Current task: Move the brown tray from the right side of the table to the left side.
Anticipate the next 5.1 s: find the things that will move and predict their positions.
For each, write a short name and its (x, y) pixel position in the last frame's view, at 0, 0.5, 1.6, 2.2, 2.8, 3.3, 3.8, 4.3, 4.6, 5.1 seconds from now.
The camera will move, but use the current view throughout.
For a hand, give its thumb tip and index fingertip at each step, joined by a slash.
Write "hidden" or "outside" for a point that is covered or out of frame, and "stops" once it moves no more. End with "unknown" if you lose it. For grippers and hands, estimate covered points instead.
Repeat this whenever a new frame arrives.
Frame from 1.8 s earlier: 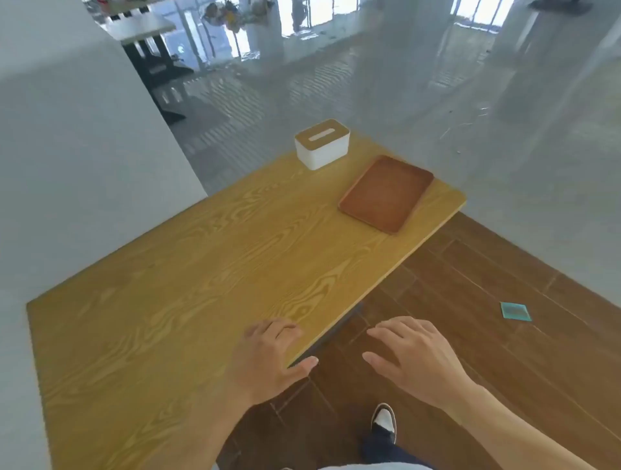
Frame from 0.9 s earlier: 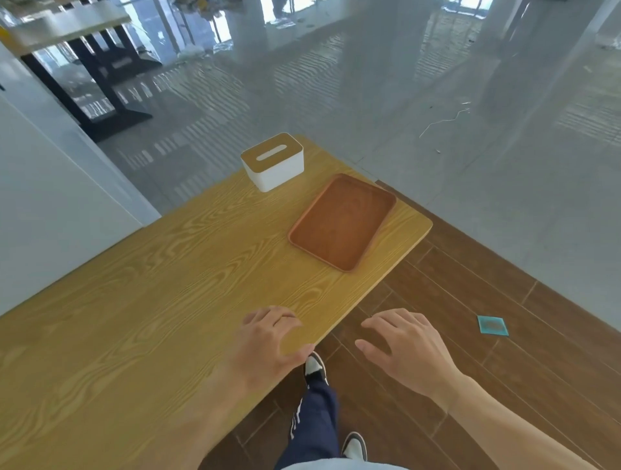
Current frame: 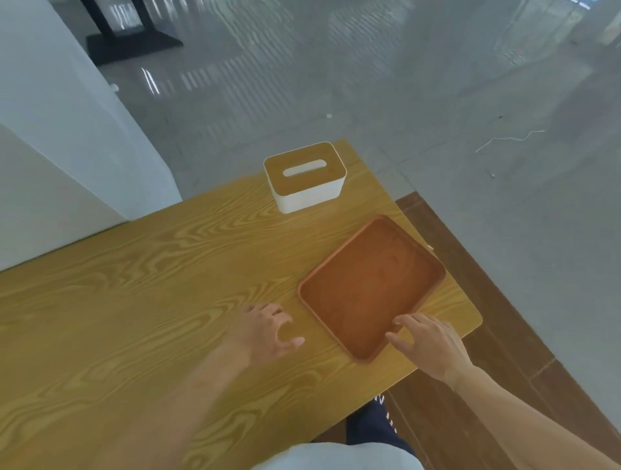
brown wooden tray: (372, 286) (372, 286) (359, 279) (237, 365) outside outside (40, 403) (68, 354) (72, 344) (77, 341)
left hand: (303, 337)/(288, 319) (328, 318)/(300, 316) (306, 333)/(289, 328) outside outside outside outside outside outside (1, 378)/outside
right hand: (388, 331)/(394, 319) (427, 290)/(435, 273) (407, 298)/(405, 285) (310, 366)/(305, 337) outside outside/(97, 465) (104, 419)/(127, 399) (102, 391)/(123, 387) (102, 379)/(120, 380) (108, 373)/(123, 384)

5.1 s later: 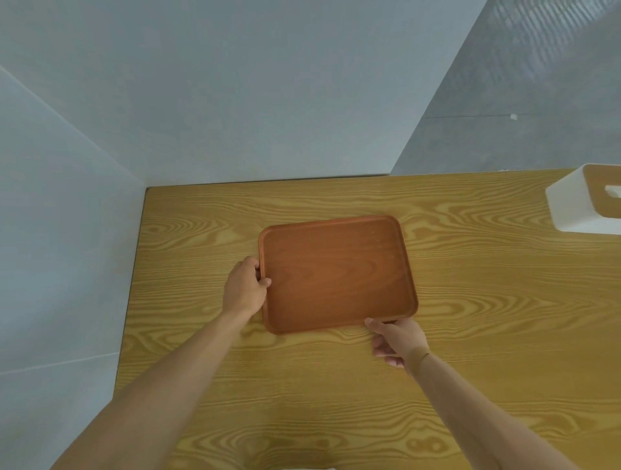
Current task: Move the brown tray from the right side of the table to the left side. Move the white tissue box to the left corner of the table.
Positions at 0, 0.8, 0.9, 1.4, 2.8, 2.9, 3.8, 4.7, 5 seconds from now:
brown wooden tray: (338, 274) (337, 272) (337, 272) (338, 250) (338, 221) stops
left hand: (267, 278)/(260, 269) (293, 335)/(256, 288) (293, 335)/(256, 287) (292, 310)/(260, 263) (283, 269)/(261, 235) (279, 259)/(262, 239) (541, 448)/(497, 390) outside outside
right hand: (366, 319)/(373, 334) (394, 327)/(419, 286) (392, 324)/(418, 282) (389, 297)/(416, 261) (400, 259)/(415, 240) (406, 257)/(415, 247) outside/(619, 467) outside outside

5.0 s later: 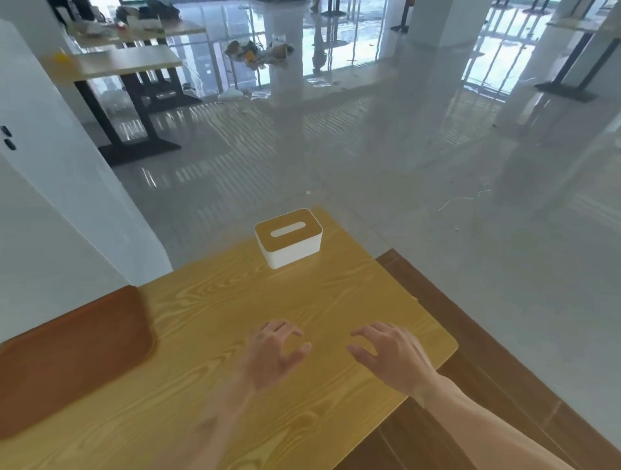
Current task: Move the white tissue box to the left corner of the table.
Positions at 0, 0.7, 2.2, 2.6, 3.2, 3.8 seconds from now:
white tissue box with wooden lid: (289, 237) (289, 237) (288, 255) (269, 303) outside outside
left hand: (306, 337)/(300, 327) (281, 275)/(269, 271) (291, 275)/(266, 234) (280, 341)/(232, 293) outside outside
right hand: (349, 341)/(350, 329) (331, 258)/(330, 251) (310, 263)/(286, 226) (303, 315)/(259, 269) outside outside

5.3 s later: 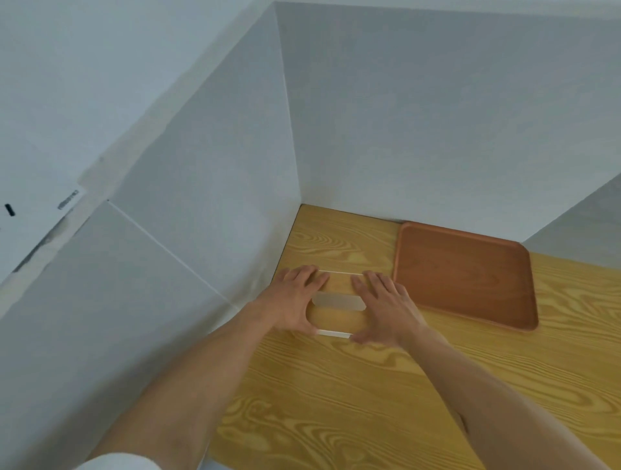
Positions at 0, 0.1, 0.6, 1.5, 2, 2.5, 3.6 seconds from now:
white tissue box with wooden lid: (339, 304) (333, 298) (327, 289) (322, 283) (323, 243) (324, 222) (324, 211)
left hand: (320, 334)/(325, 271) (312, 326)/(319, 265) (305, 315)/(312, 257) (311, 353)/(310, 304) (308, 291)/(312, 252) (305, 269)/(313, 232) (306, 256)/(314, 217)
right hand: (348, 338)/(355, 273) (341, 331)/(349, 268) (333, 320)/(340, 262) (350, 354)/(342, 309) (347, 293)/(336, 256) (340, 267)/(332, 234) (337, 252)/(332, 221)

